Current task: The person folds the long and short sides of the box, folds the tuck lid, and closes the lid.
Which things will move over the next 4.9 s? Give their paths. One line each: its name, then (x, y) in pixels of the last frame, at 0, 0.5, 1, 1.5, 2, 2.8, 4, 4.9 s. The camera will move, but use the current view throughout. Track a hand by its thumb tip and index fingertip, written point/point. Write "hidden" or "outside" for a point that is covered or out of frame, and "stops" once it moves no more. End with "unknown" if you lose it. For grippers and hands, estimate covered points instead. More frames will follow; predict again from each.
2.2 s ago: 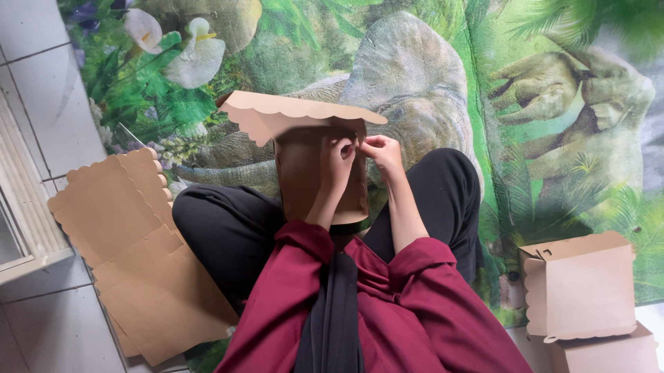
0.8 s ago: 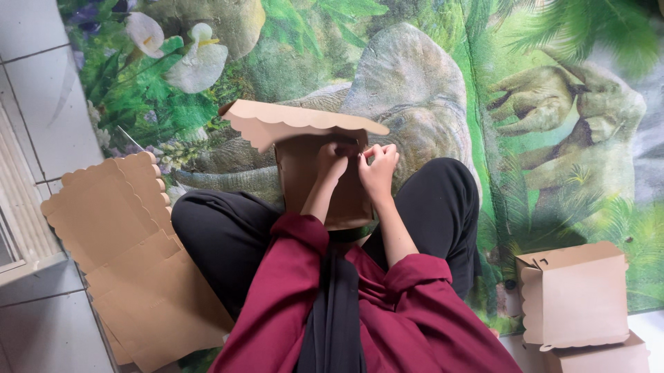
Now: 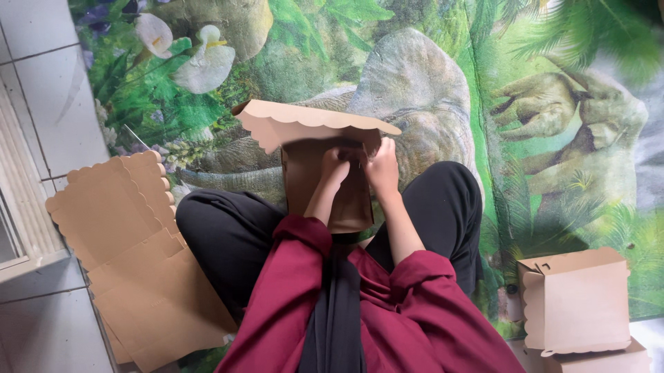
left hand: (350, 154)/(352, 153) (354, 154)/(354, 152) (356, 156)/(355, 152) (293, 193)/(290, 186) (300, 192)/(288, 183) (291, 196)/(288, 181) (289, 182)/(287, 172) (291, 196)/(292, 193)
right hand: (359, 151)/(375, 145) (365, 161)/(370, 148) (362, 155)/(370, 154) (359, 155)/(366, 154) (363, 151)/(371, 160) (365, 156)/(373, 160) (380, 168)/(359, 151) (386, 174)/(380, 158)

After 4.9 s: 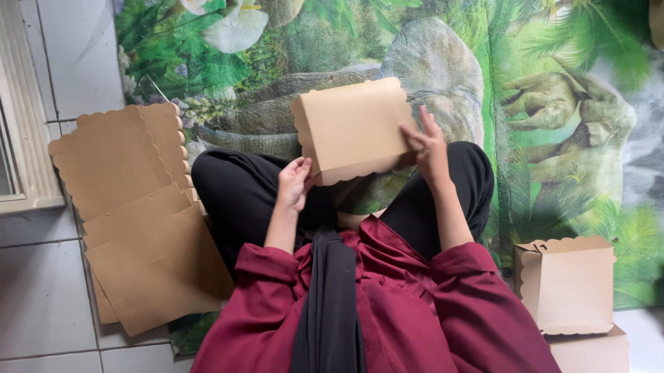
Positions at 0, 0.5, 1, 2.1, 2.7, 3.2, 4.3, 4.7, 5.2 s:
brown cardboard box with scalloped lid: (354, 132) (378, 125) (372, 126) (371, 126) (371, 123) (376, 116) (378, 108) stops
left hand: (307, 161)/(308, 160) (356, 158)/(354, 165) (361, 195)/(338, 169) (347, 172)/(355, 164) (350, 165)/(354, 162) (355, 174)/(353, 175) (373, 166)/(377, 142) (365, 158)/(367, 137) (359, 166)/(365, 158)
right hand: (406, 143)/(402, 127) (377, 185)/(397, 165) (365, 173)/(374, 167) (358, 168)/(369, 171) (360, 168)/(369, 171) (373, 161)/(385, 159) (370, 159)/(374, 157) (362, 164)/(367, 158) (378, 163)/(399, 159)

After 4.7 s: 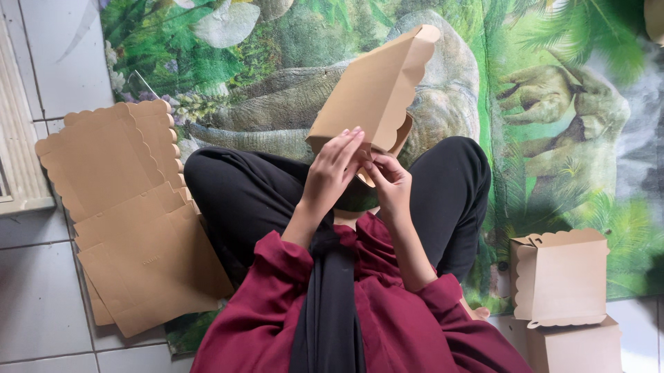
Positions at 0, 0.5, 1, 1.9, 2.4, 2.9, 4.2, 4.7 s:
brown cardboard box with scalloped lid: (373, 102) (376, 104) (381, 114) (384, 117) (384, 120) (382, 117) (380, 118) (384, 111)
left hand: (362, 155)/(364, 133) (356, 163)/(362, 155) (350, 162)/(355, 152) (349, 156)/(346, 157) (351, 159)/(345, 161) (350, 158)/(344, 161) (345, 151)/(340, 149) (344, 147)/(339, 144)
right hand: (360, 161)/(364, 155) (375, 160)/(397, 155) (369, 161)/(376, 159) (359, 160)/(366, 161) (358, 162)/(366, 164) (351, 164)/(361, 163) (341, 160)/(352, 156) (347, 145)/(352, 148)

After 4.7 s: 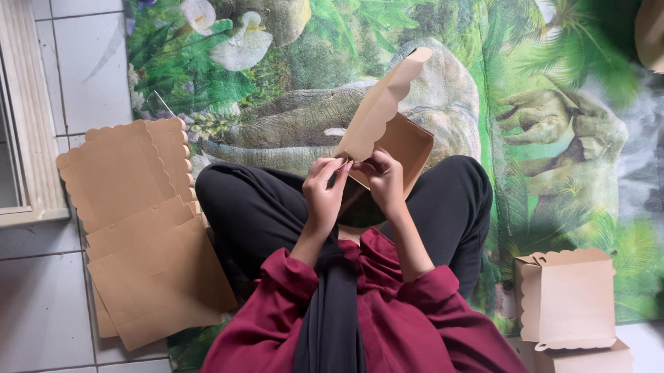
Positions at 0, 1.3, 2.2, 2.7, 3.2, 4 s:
left hand: (349, 163)/(345, 160) (352, 165)/(347, 164) (356, 158)/(365, 144) (369, 170)/(361, 146) (364, 162)/(365, 164) (359, 165)/(355, 168)
right hand: (352, 161)/(357, 164) (353, 169)/(365, 167) (361, 165)/(365, 160) (378, 158)/(381, 155) (375, 168)/(378, 168) (361, 173)/(371, 172)

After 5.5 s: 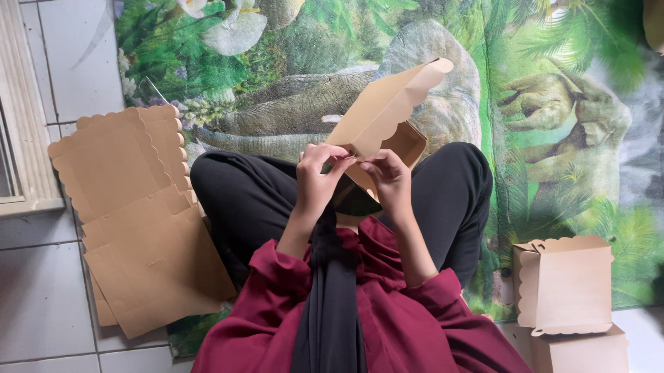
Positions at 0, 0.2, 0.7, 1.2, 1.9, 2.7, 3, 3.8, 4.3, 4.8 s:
brown cardboard box with scalloped lid: (386, 124) (380, 126) (379, 125) (380, 125) (375, 129) (371, 123) (366, 121) (361, 118) (366, 119) (362, 131)
left hand: (356, 158)/(347, 156) (355, 162)/(347, 161) (352, 172)/(352, 173) (352, 158)/(351, 154) (353, 161)/(350, 151) (353, 153)/(344, 153) (356, 155)/(348, 156) (356, 160)/(353, 160) (357, 160)/(356, 160) (308, 160)/(309, 150)
right hand: (360, 164)/(369, 162) (361, 166)/(369, 167) (363, 159)/(368, 163) (362, 161)/(371, 168) (355, 167)/(356, 165) (353, 169)/(357, 169) (341, 167)/(356, 153) (344, 167)/(355, 160) (362, 169)/(375, 161) (376, 178)/(374, 169)

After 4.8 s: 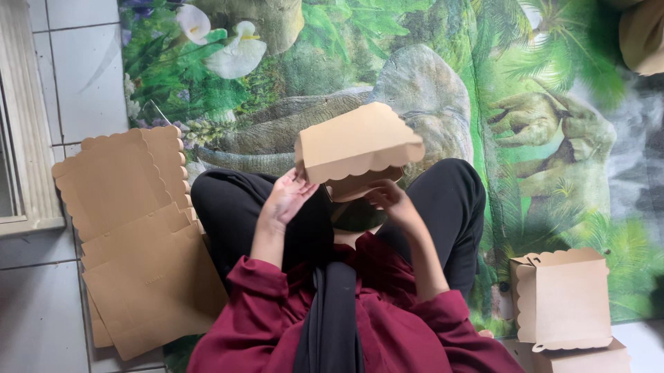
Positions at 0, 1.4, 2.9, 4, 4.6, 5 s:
brown cardboard box with scalloped lid: (358, 148) (316, 144) (317, 147) (319, 143) (319, 149) (320, 149)
left hand: (306, 176)/(307, 167) (350, 180)/(346, 172) (350, 183)/(344, 186) (345, 181)/(340, 179) (329, 201)/(326, 202) (330, 201)/(328, 202)
right hand: (372, 193)/(370, 185) (360, 181)/(359, 171) (355, 181)/(358, 178) (374, 174)/(391, 174) (336, 199)/(342, 191) (334, 197)/(343, 193)

